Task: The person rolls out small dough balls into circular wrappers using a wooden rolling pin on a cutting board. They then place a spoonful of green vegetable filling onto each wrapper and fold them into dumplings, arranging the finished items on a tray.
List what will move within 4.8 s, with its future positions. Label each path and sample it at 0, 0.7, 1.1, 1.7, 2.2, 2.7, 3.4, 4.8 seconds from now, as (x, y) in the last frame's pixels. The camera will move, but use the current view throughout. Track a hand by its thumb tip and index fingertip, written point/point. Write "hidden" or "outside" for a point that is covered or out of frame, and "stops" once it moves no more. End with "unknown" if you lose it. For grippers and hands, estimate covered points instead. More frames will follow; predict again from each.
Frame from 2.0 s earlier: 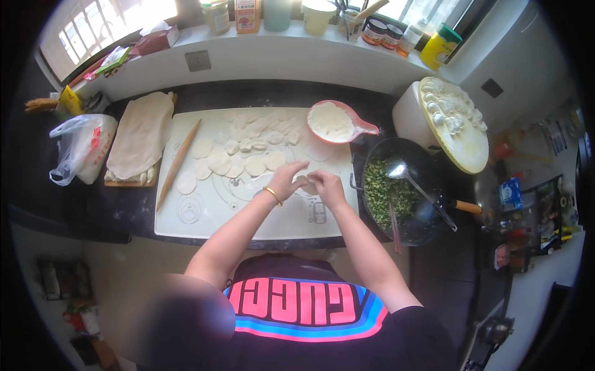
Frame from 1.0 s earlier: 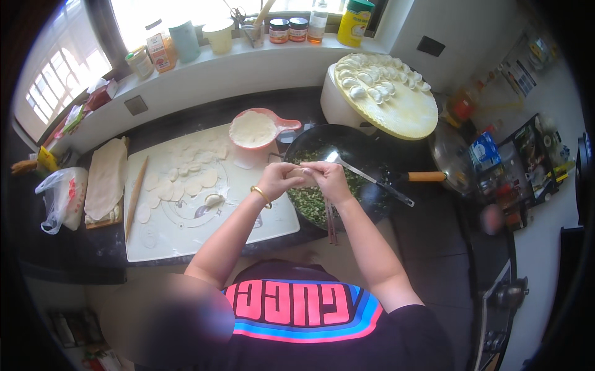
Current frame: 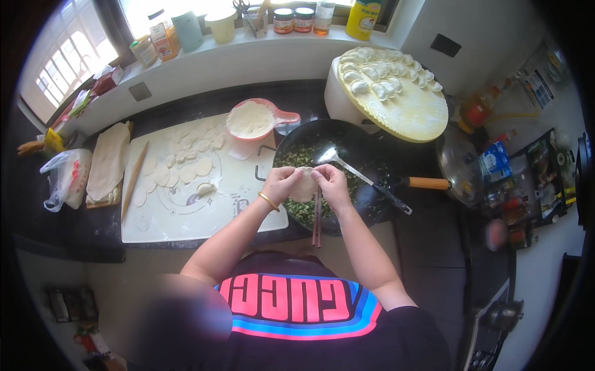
dumpling wrapper / dumpling: (303, 185) (283, 180) (271, 184) (273, 184) (275, 184) (295, 174) (293, 182) (270, 183)
pair of brown chopsticks: (317, 221) (327, 196) (374, 191) (338, 183) (346, 179) (338, 196) (349, 180) (338, 184)
left hand: (302, 171)/(305, 176) (264, 164)/(286, 164) (249, 165)/(277, 169) (248, 167)/(277, 169) (252, 162)/(282, 167) (272, 152)/(302, 156) (270, 154)/(301, 165) (245, 161)/(275, 168)
right hand: (313, 171)/(311, 170) (331, 203)/(328, 200) (374, 185)/(373, 184) (345, 177)/(343, 178) (357, 175)/(353, 175) (349, 204)/(350, 198) (374, 173)/(369, 174) (361, 178)/(356, 180)

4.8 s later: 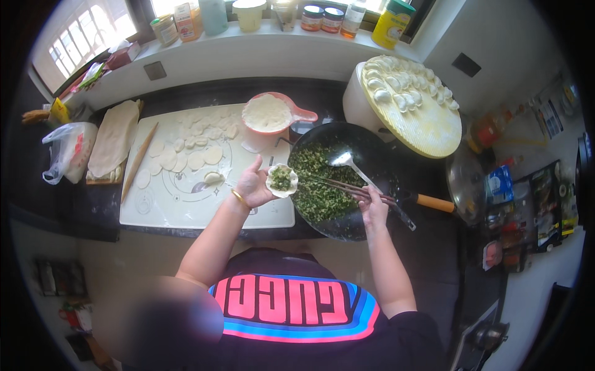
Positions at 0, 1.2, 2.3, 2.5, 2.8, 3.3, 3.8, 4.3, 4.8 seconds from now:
dumpling wrapper / dumpling: (282, 180) (308, 186) (296, 182) (301, 187) (306, 187) (311, 186) (314, 185) (319, 184) (320, 184)
pair of brown chopsticks: (349, 188) (364, 190) (333, 222) stops
left hand: (259, 154)/(289, 166) (288, 155)/(318, 172) (280, 158)/(306, 168) (287, 170)/(313, 173) (298, 203)/(318, 178) (318, 200)/(324, 180) (321, 194)/(326, 176) stops
right hand: (371, 185)/(367, 187) (386, 180)/(381, 182) (335, 222)/(328, 216) (323, 208)/(321, 197) (313, 199)/(317, 194) (321, 189)/(325, 181) (328, 184)/(327, 176) (335, 192)/(335, 188) (337, 191)/(338, 184)

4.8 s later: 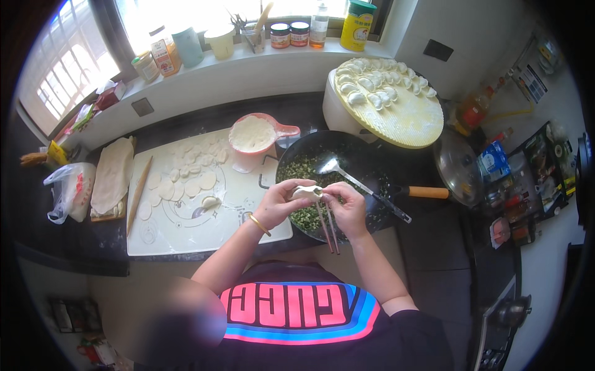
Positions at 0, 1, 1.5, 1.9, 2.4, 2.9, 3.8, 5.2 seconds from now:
left hand: (309, 203)/(313, 183) (314, 206)/(316, 187) (316, 206)/(313, 180) (316, 205)/(311, 179) (314, 203)/(314, 185) (311, 199)/(313, 180) (304, 206)/(311, 188) (263, 213)/(253, 184)
right hand: (325, 196)/(323, 190) (323, 193)/(321, 188) (323, 192)/(320, 187) (318, 191)/(317, 187) (319, 188)/(317, 185) (317, 187)/(314, 181) (306, 187)/(304, 183) (254, 203)/(255, 200)

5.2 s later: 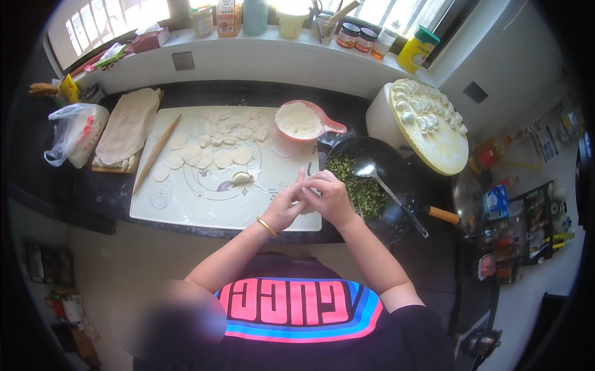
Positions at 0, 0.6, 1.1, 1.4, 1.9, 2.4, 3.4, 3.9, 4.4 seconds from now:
dumpling wrapper / dumpling: hidden hidden hidden hidden hidden (285, 190) (260, 165) (267, 164) (268, 164)
folded dumpling: (242, 178) (242, 178) (242, 178) (242, 178) (242, 178) (242, 178) (242, 178) (242, 178) (267, 181)
left hand: (307, 201)/(302, 170) (309, 202)/(307, 174) (312, 202)/(314, 177) (315, 203)/(317, 180) (313, 204)/(316, 182) (290, 201)/(293, 182) (263, 171)/(268, 166) (266, 168)/(270, 159) (266, 178)/(266, 167)
right hand: (307, 190)/(308, 187) (312, 192)/(313, 189) (313, 191)/(313, 187) (317, 190)/(319, 189) (317, 192)/(318, 189) (295, 191)/(297, 188) (284, 207)/(285, 196) stops

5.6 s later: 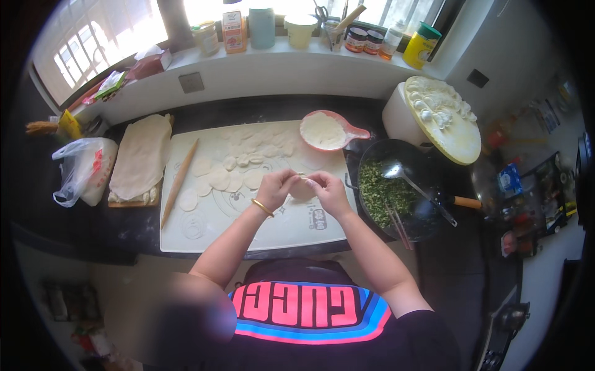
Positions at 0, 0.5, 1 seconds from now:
round dough wrapper: (301, 188) (380, 192) (401, 196)
left hand: (298, 178)/(296, 178) (380, 186)/(380, 186) (407, 194)/(404, 193)
right hand: (308, 182)/(306, 180) (387, 182)/(384, 181) (409, 185)/(406, 185)

